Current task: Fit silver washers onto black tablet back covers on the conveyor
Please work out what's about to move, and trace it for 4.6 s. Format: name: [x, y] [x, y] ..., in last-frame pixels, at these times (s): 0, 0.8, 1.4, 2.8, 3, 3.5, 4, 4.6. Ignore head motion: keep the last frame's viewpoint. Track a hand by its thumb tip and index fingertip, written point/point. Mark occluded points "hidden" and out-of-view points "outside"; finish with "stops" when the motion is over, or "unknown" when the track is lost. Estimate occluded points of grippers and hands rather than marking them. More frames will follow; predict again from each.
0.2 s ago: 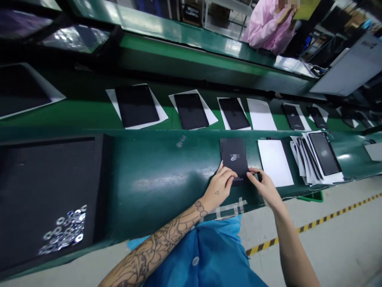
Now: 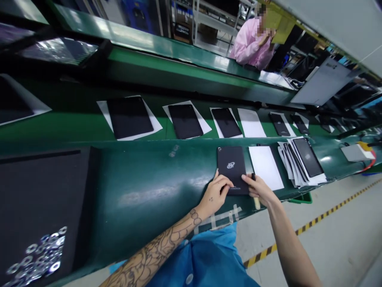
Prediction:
black and cream pressing tool: [255, 190] [255, 128] [234, 115] [231, 155] [231, 156] [231, 154] [218, 147] [194, 151]
black tablet back cover: [232, 169] [251, 121] [263, 125] stops
black tablet back cover: [226, 122] [226, 122] [217, 114] [205, 183] stops
left hand: [229, 185]/[234, 189] [221, 170]/[225, 172] [221, 171]/[225, 174] [194, 158]/[192, 158] [196, 159]/[193, 159] [192, 161]/[190, 153] [202, 155]/[192, 150] [13, 239]/[24, 233]
right hand: [240, 175]/[242, 179] [249, 127]/[252, 124] [232, 116]/[232, 112] [233, 138]/[231, 140] [232, 138]/[231, 141] [230, 139]/[229, 142] [215, 132]/[216, 143] [186, 136]/[202, 150]

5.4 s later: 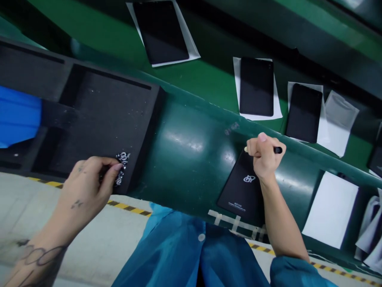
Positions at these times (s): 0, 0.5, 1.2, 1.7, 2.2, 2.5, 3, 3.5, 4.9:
black and cream pressing tool: [263, 150] [263, 150] [263, 151] [274, 160] [281, 227] outside [360, 139] hidden [359, 123]
black tablet back cover: [246, 184] [246, 184] [246, 184] [246, 184] [265, 186] outside [369, 129] [372, 135] [372, 135]
black tablet back cover: [304, 112] [304, 112] [304, 112] [304, 112] [304, 112] [304, 112] [304, 112] [304, 112] [345, 126]
small silver washer: hidden hidden hidden [249, 156] [271, 153] outside hidden hidden hidden
small silver washer: hidden [121, 162] [186, 165] [235, 174] [257, 190] [274, 152] [279, 152] [280, 154] [280, 156]
left hand: [118, 166]/[116, 168] [118, 166]/[118, 165] [176, 169]/[184, 167] [232, 178]/[238, 174] [256, 194]/[254, 187] [275, 154]/[272, 150] [277, 155]/[276, 155] [278, 156]/[278, 157] [277, 158]/[277, 159]
right hand: [263, 133]/[266, 158] [262, 136]/[264, 160] [265, 136]/[263, 160] [301, 138]/[279, 163] [275, 209]/[274, 193] outside [346, 137]/[350, 131] [335, 129]/[339, 132] [348, 126]/[348, 128]

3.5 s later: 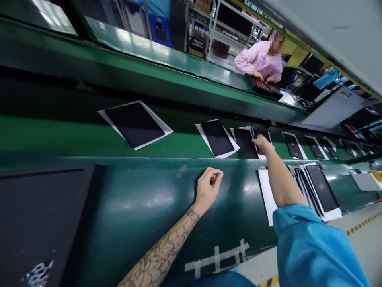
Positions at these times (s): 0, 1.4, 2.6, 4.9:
black and cream pressing tool: hidden [260, 134] [261, 146] [243, 135]
black tablet back cover: [245, 143] [249, 140] [250, 160] [204, 209]
black tablet back cover: [217, 138] [217, 138] [217, 138] [237, 140]
white protective sheet: [218, 139] [218, 139] [218, 139] [237, 141]
small silver washer: [222, 173] [223, 175] [203, 161] [192, 179]
left hand: [221, 175]/[223, 176] [222, 177]/[223, 178] [203, 162]/[201, 162] [201, 176]/[195, 168]
right hand: [252, 140]/[256, 141] [256, 137]/[257, 137] [258, 149]/[256, 149] [234, 139]/[242, 134]

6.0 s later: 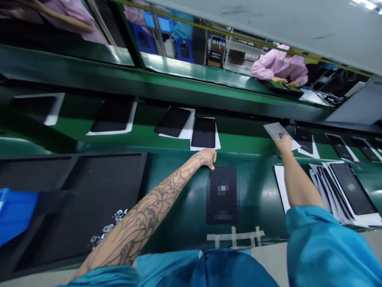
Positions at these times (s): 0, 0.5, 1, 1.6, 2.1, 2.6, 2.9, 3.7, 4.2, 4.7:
black and cream pressing tool: [281, 137] [259, 138] [254, 142] [214, 161] [211, 158] [211, 159] [213, 159] [260, 219] [276, 180] [299, 150]
black tablet back cover: [222, 195] [222, 195] [222, 195] [222, 195] [222, 195] [222, 195] [222, 195] [235, 191] [260, 160] [289, 135]
white protective sheet: [281, 136] [265, 133] [269, 132] stops
small silver washer: [213, 168] [213, 166] hidden hidden hidden hidden hidden hidden [251, 140] hidden
small silver washer: hidden hidden hidden hidden [122, 216] [100, 210] [149, 195] [229, 195] [236, 170] [238, 175]
left hand: [218, 169]/[214, 161] [215, 168]/[214, 163] [217, 167]/[215, 162] [98, 230]/[98, 222] [120, 218]/[119, 219] [105, 211]/[104, 216] [151, 198]/[146, 201] [228, 195]/[227, 195] [236, 173]/[236, 174] [237, 175]/[238, 176]
right hand: [272, 138]/[276, 135] [254, 140]/[260, 138] [254, 124]/[256, 137] [214, 147]/[220, 162] [212, 143]/[219, 160] [211, 146]/[220, 162] [211, 148]/[219, 163] [250, 206]/[249, 199] [269, 164]/[274, 158] [284, 135]/[287, 138]

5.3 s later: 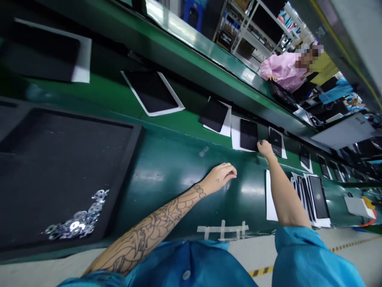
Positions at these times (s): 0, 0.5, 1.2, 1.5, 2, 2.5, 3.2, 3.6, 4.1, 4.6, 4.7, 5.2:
black and cream pressing tool: [261, 144] [291, 152] [245, 167] [248, 165] [247, 165] [244, 164] [220, 158] [219, 155] [224, 158] [224, 158] [226, 159] [245, 214]
black tablet back cover: [248, 135] [270, 147] [217, 189] stops
small silver washer: [235, 175] [232, 171] [205, 160] [210, 161] [208, 160] hidden hidden hidden hidden hidden hidden [213, 163]
small silver washer: hidden hidden hidden hidden hidden hidden hidden hidden hidden [100, 199] [96, 202] [217, 188]
left hand: [236, 175]/[236, 178] [232, 170]/[231, 172] [208, 160]/[204, 160] [211, 161]/[209, 160] [209, 161]/[206, 156] [220, 153]/[218, 151] [88, 206]/[89, 193] [101, 202]/[101, 198] [96, 202]/[96, 199] [92, 204]/[96, 202] [87, 204]/[89, 203] [215, 190]/[216, 194]
right hand: [258, 143]/[258, 145] [283, 154]/[281, 153] [257, 152]/[253, 154] [262, 153]/[258, 157] [260, 151]/[257, 157] [257, 151]/[251, 163] [224, 142]/[227, 158] [222, 144]/[225, 160] [221, 148]/[223, 165] [229, 141]/[227, 158] [238, 144]/[233, 160] [236, 200]/[237, 192]

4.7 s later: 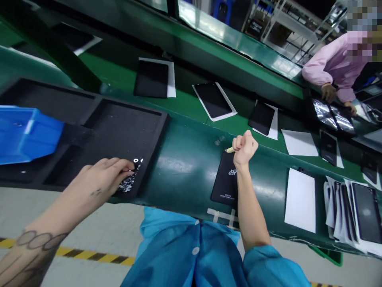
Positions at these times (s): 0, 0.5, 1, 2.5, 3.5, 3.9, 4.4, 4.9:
black and cream pressing tool: [238, 147] [258, 210] [304, 180] [276, 167] [272, 163] [270, 162] [269, 161] [259, 155]
black tablet back cover: [228, 179] [231, 179] [304, 147] [317, 148] stops
black tablet back cover: [261, 117] [261, 117] [261, 117] [256, 174] [239, 182] stops
small silver washer: [133, 171] [228, 177] [245, 155] [237, 142] [239, 155] [236, 154] [235, 154] hidden
left hand: [127, 171]/[129, 171] [226, 179]/[227, 183] [245, 151]/[243, 153] [239, 142]/[238, 143] [240, 155]/[236, 155] [237, 154]/[234, 153] [234, 154]/[236, 149] [242, 154]/[241, 149]
right hand: [251, 131]/[246, 150] [248, 193]/[250, 186] [314, 157]/[313, 162] [245, 167]/[252, 174] [289, 150]/[284, 153] [287, 149]/[283, 153] [285, 147]/[282, 152] [281, 139]/[274, 154]

